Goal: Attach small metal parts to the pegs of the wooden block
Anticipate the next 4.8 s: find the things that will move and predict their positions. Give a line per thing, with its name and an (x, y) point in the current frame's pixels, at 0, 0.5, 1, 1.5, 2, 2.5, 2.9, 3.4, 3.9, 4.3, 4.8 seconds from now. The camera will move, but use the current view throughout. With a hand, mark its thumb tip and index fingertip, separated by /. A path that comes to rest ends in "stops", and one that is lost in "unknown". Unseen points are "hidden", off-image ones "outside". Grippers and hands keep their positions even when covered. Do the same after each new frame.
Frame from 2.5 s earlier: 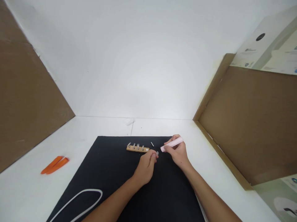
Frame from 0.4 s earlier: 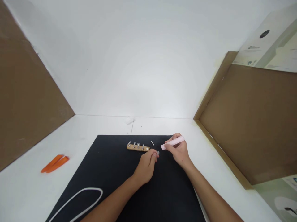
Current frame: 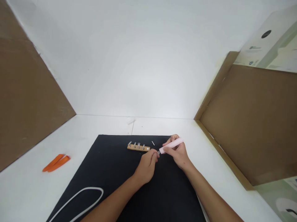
pink pen-shaped tool: (171, 145) (171, 146) (172, 147) (171, 146) (172, 145) (172, 146) (176, 142) (171, 148) (169, 151) (170, 148) (169, 142)
small metal peg with clear tip: (158, 153) (158, 153) (158, 153) (158, 154) (158, 153) (158, 152) (158, 153) (156, 150) (155, 149) (154, 148) (156, 150)
left hand: (157, 152)/(159, 159) (156, 152)/(159, 159) (156, 153)/(159, 159) (156, 153)/(159, 159) (157, 152)/(159, 158) (157, 152)/(158, 158) (157, 152)/(159, 157) (155, 149)/(158, 151) (154, 149)/(157, 150) (154, 149)/(156, 150) (157, 151)/(159, 153)
right hand: (164, 148)/(173, 142) (164, 149)/(172, 143) (165, 149)/(172, 143) (164, 149)/(172, 142) (166, 146)/(173, 140) (166, 150)/(173, 143) (169, 144)/(177, 138) (165, 145)/(165, 143) (161, 144)/(162, 148) (170, 136)/(166, 144) (165, 143)/(169, 138)

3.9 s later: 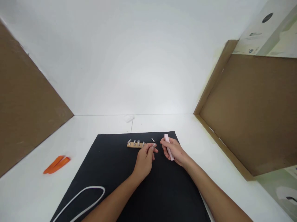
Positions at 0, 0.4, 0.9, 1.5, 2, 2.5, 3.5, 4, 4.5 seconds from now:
pink pen-shaped tool: (169, 147) (170, 144) (169, 138) (167, 138) (168, 140) (167, 140) (167, 140) (169, 138) (166, 145)
right hand: (161, 140)/(162, 144) (170, 132)/(165, 140) (165, 139)/(169, 134) (163, 139)/(169, 136) (164, 140)/(170, 137) (163, 141)/(168, 137) (163, 141)/(168, 138) (164, 137)/(169, 133) (163, 145)/(165, 140)

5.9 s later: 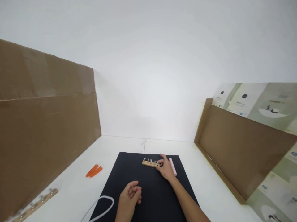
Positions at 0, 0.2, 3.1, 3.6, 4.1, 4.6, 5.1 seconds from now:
wooden block with pegs: (37, 205) (37, 205) hidden (158, 163) (153, 164) stops

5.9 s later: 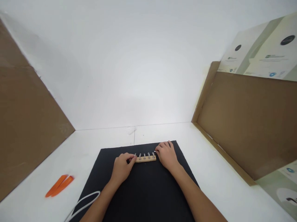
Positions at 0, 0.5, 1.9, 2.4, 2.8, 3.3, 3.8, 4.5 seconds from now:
small silver metal rod: (156, 152) (156, 152) (157, 149) (156, 149) (153, 148) (152, 148) (153, 147) (144, 156)
left hand: (135, 156)/(136, 159) (134, 154)/(134, 157) (134, 155)/(134, 158) (134, 154)/(134, 156) (133, 154)/(134, 153) (134, 156)/(136, 154) (134, 156)/(136, 154) (136, 158)/(139, 155)
right hand: (157, 150)/(156, 151) (158, 150)/(156, 151) (157, 148)/(157, 150) (158, 148)/(156, 151) (155, 149)/(154, 153) (154, 151)/(154, 156) (155, 149)/(152, 147) (145, 159)/(144, 159)

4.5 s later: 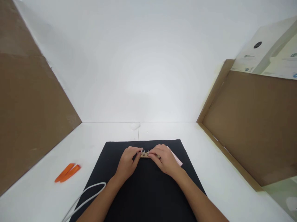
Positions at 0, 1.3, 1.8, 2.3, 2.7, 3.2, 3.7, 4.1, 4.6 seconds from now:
small silver metal rod: (148, 152) (149, 152) (151, 150) (153, 147) (151, 149) (149, 153) (147, 153) (148, 153) (150, 149)
right hand: (150, 154)/(149, 155) (150, 154)/(151, 155) (152, 153)/(152, 154) (154, 150)/(153, 151) (152, 152)/(153, 153) (149, 155)/(150, 156) (147, 157)/(148, 157) (150, 154)/(150, 156) (152, 151)/(152, 153)

